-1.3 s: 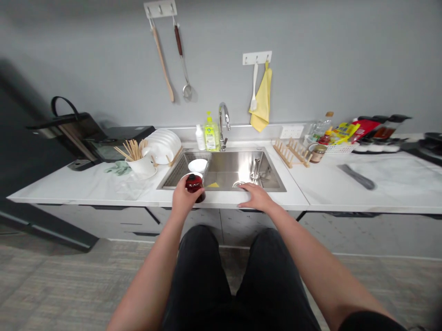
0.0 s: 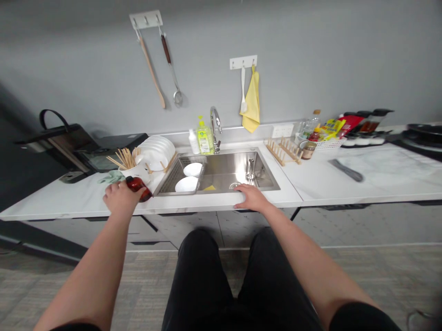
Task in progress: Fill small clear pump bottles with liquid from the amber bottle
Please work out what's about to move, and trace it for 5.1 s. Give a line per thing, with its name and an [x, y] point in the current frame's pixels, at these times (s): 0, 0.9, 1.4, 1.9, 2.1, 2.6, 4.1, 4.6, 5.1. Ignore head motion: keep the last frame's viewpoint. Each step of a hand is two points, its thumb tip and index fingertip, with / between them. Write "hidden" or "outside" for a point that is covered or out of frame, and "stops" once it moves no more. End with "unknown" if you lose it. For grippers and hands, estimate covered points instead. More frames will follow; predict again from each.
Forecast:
amber bottle: [139, 189] [140, 190] [140, 190] [140, 192] [140, 193] [191, 198] [245, 190] stops
left hand: [144, 188]/[124, 182] [209, 188]/[208, 181] [176, 181]/[179, 191] [145, 175]/[135, 179] [135, 179]/[128, 182] [192, 180]/[187, 182] [246, 177]/[240, 178] [245, 176]/[246, 176] [248, 178]/[241, 175]
right hand: [235, 208]/[232, 191] [238, 191]/[245, 193] [242, 188]/[247, 191] [242, 187]/[247, 190] [243, 187]/[247, 190] [242, 188]/[246, 190] [238, 202]/[238, 187] stops

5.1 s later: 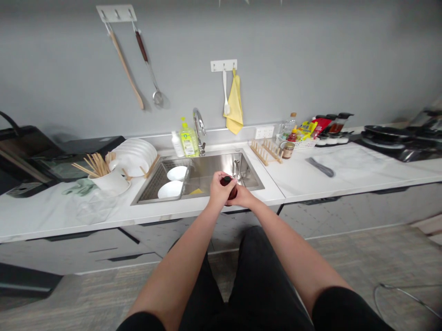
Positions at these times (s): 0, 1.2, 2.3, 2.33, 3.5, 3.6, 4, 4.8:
small black bottle cap: [224, 181] [224, 181] [220, 173] [217, 171] hidden hidden [127, 201] [127, 201]
small clear bottle: [88, 213] [88, 213] [88, 213] [88, 213] [88, 213] [88, 213] [88, 213] [85, 223]
left hand: [234, 179]/[227, 176] [231, 178]/[230, 178] [226, 170]/[221, 168] [222, 170]/[218, 168] [128, 195]/[125, 201] [128, 195]/[125, 201] [124, 202]/[122, 204] [108, 218]/[77, 225]

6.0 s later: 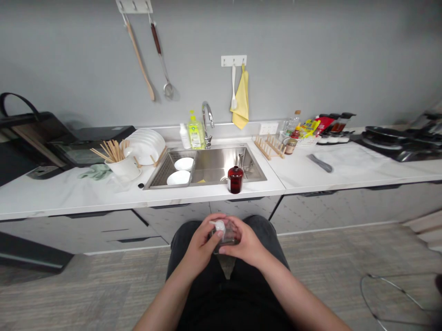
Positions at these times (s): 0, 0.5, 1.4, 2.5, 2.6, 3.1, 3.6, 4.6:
small clear bottle: [225, 234] [226, 242] [229, 239] [229, 240] [229, 240] [229, 241] [234, 239] [228, 231]
white pump head with tube: [220, 225] [221, 236] [224, 231] [215, 234] [215, 234] [217, 237] [221, 234] [211, 218]
left hand: [222, 231]/[226, 228] [227, 243]/[225, 233] [229, 242]/[225, 224] [223, 229]/[214, 238] [223, 229]/[218, 226] [224, 237]/[225, 229] [224, 236]/[224, 235] [216, 217]/[218, 210]
right hand: [217, 254]/[220, 223] [218, 256]/[222, 228] [221, 254]/[225, 225] [224, 254]/[224, 226] [224, 254]/[224, 227] [225, 254]/[224, 227] [228, 252]/[228, 225] [226, 245]/[229, 220]

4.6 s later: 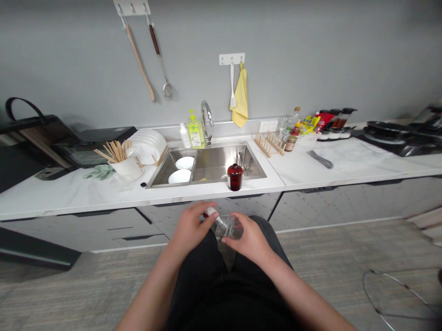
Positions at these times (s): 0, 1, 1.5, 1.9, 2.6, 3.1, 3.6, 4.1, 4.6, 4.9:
amber bottle: [235, 177] [235, 177] [235, 177] [235, 177] [235, 177] [235, 177] [235, 177] [234, 176] [212, 177] [207, 163]
small clear bottle: [228, 226] [227, 221] [231, 216] [232, 217] [226, 214] [232, 218] [272, 198] [271, 196] [262, 196] [246, 172]
white pump head with tube: [211, 213] [202, 213] [138, 195] hidden hidden hidden hidden hidden hidden hidden
left hand: [216, 213]/[218, 206] [207, 213]/[204, 212] [139, 194]/[135, 200] [134, 190]/[130, 197] [187, 206]/[184, 202] [229, 229]/[225, 207] [233, 185]/[221, 170] [242, 185]/[231, 172] [219, 183]/[211, 171] [212, 169]/[205, 160]
right hand: [226, 240]/[228, 216] [223, 231]/[226, 209] [229, 225]/[229, 207] [230, 226]/[231, 207] [222, 225]/[226, 205] [230, 230]/[234, 209] [267, 204]/[274, 192] [266, 202]/[273, 191] [258, 200]/[264, 188] [241, 177]/[246, 165]

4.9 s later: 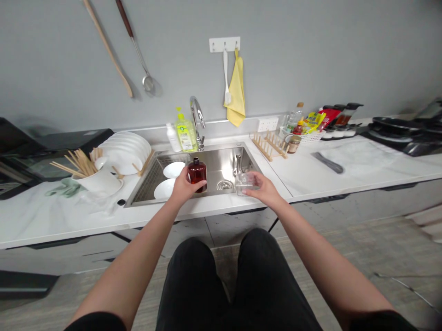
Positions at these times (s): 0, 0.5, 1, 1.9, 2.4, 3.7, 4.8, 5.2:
small clear bottle: [246, 184] [224, 169] [222, 172] stops
left hand: [205, 181]/[195, 169] [206, 174]/[196, 162] [206, 177]/[200, 162] [204, 178]/[204, 163] stops
right hand: [241, 191]/[246, 175] [220, 173]/[226, 163] [218, 178]/[221, 165] [218, 179]/[220, 166] [218, 180]/[220, 167] stops

